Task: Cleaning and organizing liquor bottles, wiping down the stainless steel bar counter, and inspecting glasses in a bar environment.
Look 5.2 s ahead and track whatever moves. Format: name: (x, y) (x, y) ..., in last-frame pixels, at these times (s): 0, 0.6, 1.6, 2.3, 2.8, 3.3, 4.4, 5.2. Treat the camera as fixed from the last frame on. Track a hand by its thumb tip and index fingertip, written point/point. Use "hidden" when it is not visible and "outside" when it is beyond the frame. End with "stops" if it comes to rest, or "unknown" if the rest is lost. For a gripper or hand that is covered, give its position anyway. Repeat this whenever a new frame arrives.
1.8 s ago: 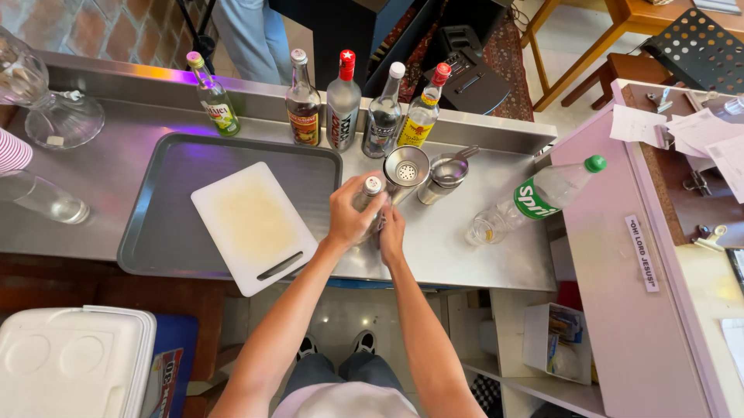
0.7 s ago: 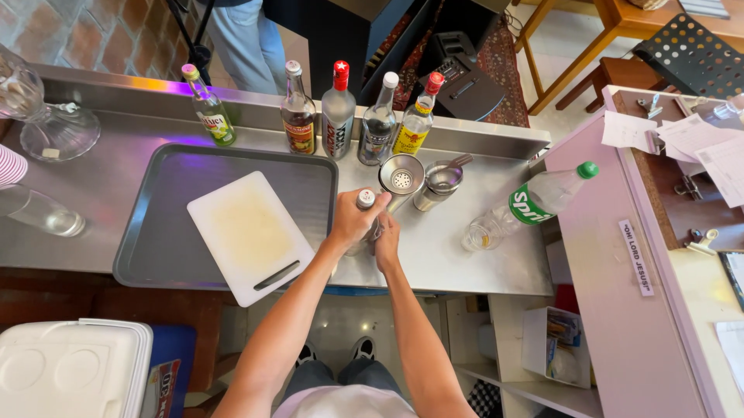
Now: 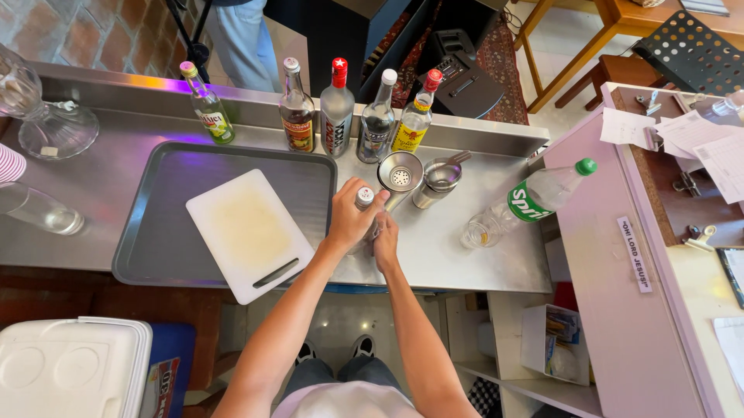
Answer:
clear liquor bottle with white cap and black-yellow label: (363, 214) (362, 217) (354, 221) (357, 219) (359, 225) (367, 230) (364, 236) (367, 226)
gray-brown cleaning cloth: (374, 231) (376, 234) (384, 219) (370, 211) (372, 244) (382, 246) (397, 239) (404, 246)
left hand: (388, 196)/(370, 197) (380, 198)/(372, 200) (367, 233)/(347, 191) (366, 239)/(339, 184) (378, 210)/(362, 212) (369, 191)/(368, 195) (380, 206)/(371, 210) (386, 224)/(363, 185)
right hand: (381, 210)/(367, 210) (383, 208)/(368, 211) (396, 208)/(379, 201) (374, 195)/(361, 197) (382, 223)/(366, 228) (400, 219)/(372, 209) (392, 237)/(402, 227) (394, 213)/(376, 214)

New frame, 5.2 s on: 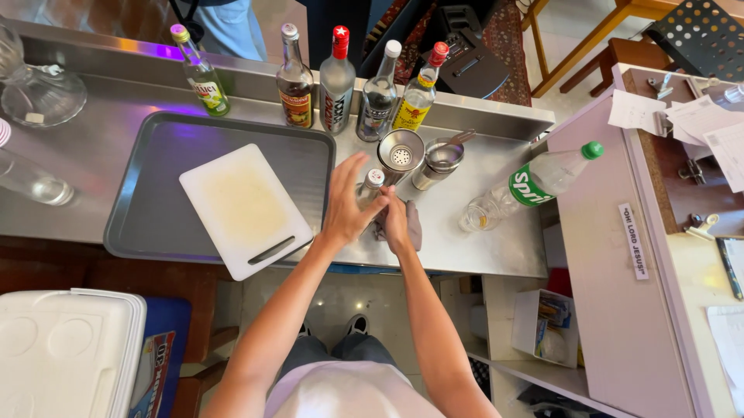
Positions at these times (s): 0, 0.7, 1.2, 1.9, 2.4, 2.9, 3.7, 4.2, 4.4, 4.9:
clear liquor bottle with white cap and black-yellow label: (367, 201) (363, 193) (365, 191) (358, 181) (313, 130) (259, 81) (255, 66) (256, 71) stops
left hand: (388, 197)/(366, 156) (348, 195)/(340, 179) (343, 183)/(348, 174) (334, 174)/(345, 163) (280, 126)/(293, 117) (225, 70)/(239, 67) (225, 55)/(235, 54) (223, 57)/(236, 56) (224, 60)/(236, 60) (224, 67)/(229, 61)
right hand: (395, 188)/(377, 190) (387, 196)/(377, 190) (390, 200)/(385, 192) (383, 191)/(372, 183) (339, 138)/(325, 139) (286, 85)/(273, 86) (274, 68)/(268, 72) (275, 72)/(266, 82) (271, 71)/(267, 77) (268, 78)/(282, 84)

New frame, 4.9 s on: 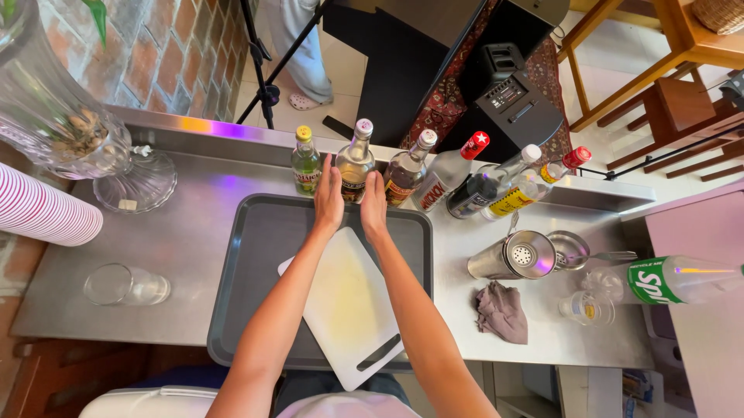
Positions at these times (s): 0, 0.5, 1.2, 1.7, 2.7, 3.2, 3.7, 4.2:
clear liquor bottle with white cap and black-yellow label: (355, 165) (358, 162) (352, 182) stops
left hand: (333, 168)/(329, 153) (346, 170)/(340, 160) (334, 274)/(327, 253) (418, 313)/(412, 283) (565, 372)/(553, 340) (580, 376)/(570, 345) (625, 368)/(608, 344) (638, 336)/(610, 315)
right hand: (373, 173)/(377, 170) (372, 172)/(375, 168) (389, 278)/(397, 260) (463, 324)/(465, 304) (622, 393)/(618, 372) (619, 386)/(614, 366) (707, 379)/(699, 366) (665, 344)/(639, 327)

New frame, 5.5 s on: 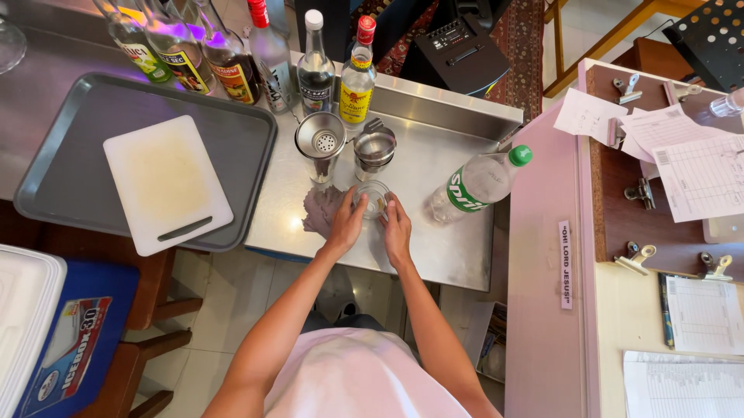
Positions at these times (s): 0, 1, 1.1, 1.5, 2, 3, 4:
dark gray serving tray: (149, 160) (149, 160) (149, 160) (149, 160) (149, 160) (149, 160) (162, 149)
left hand: (364, 195)/(354, 185) (210, 222)/(198, 202) (181, 221)/(171, 202) (84, 196)/(83, 177) (76, 146)/(81, 133) (53, 83)/(63, 72) (48, 108)/(44, 87)
right hand: (394, 202)/(390, 193) (245, 221)/(247, 205) (210, 221)/(212, 203) (124, 199)/(130, 181) (126, 150)/(129, 136) (148, 112)/(161, 105) (234, 146)/(248, 142)

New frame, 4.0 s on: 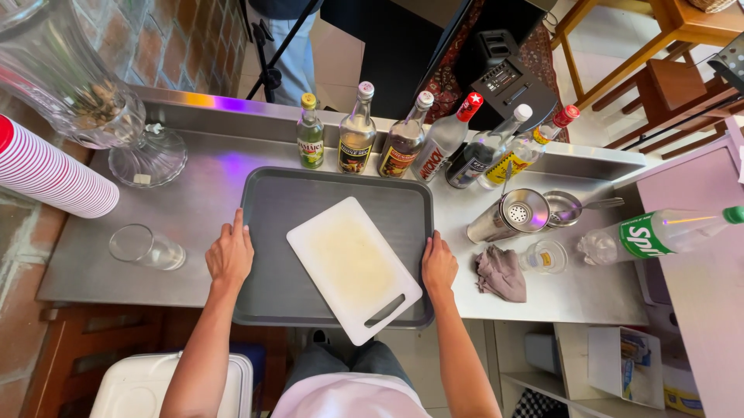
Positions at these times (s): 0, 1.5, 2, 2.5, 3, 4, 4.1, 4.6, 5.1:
dark gray serving tray: (335, 246) (330, 293) (272, 361) outside outside outside outside outside outside
white plastic cutting board: (353, 268) (358, 300) (309, 348) outside outside outside outside outside outside
left hand: (246, 230)/(238, 208) (230, 330)/(213, 309) outside outside outside outside outside outside outside
right hand: (430, 239)/(435, 231) (418, 237)/(417, 228) (343, 260)/(340, 250) (246, 346)/(241, 335) outside/(172, 408) outside/(141, 416) outside/(141, 416) outside/(137, 416) outside/(110, 410)

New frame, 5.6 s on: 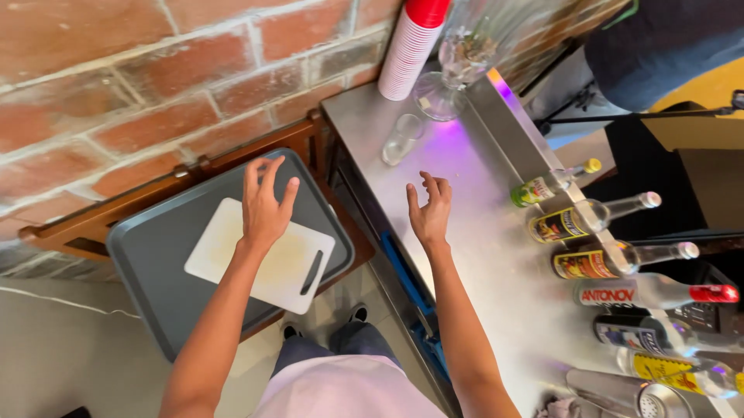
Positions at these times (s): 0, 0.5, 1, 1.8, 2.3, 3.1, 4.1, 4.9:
tall clear drinking glass: (402, 139) (402, 139) (402, 139) (450, 162) (514, 236) outside outside outside
left hand: (295, 181)/(282, 160) (365, 175)/(351, 147) (417, 170)/(403, 119) (454, 179)/(453, 138) (509, 254)/(527, 215) outside outside outside
right hand: (409, 186)/(420, 173) (430, 193)/(444, 178) (423, 187)/(442, 170) (427, 182)/(454, 161) (482, 247)/(514, 237) outside outside outside

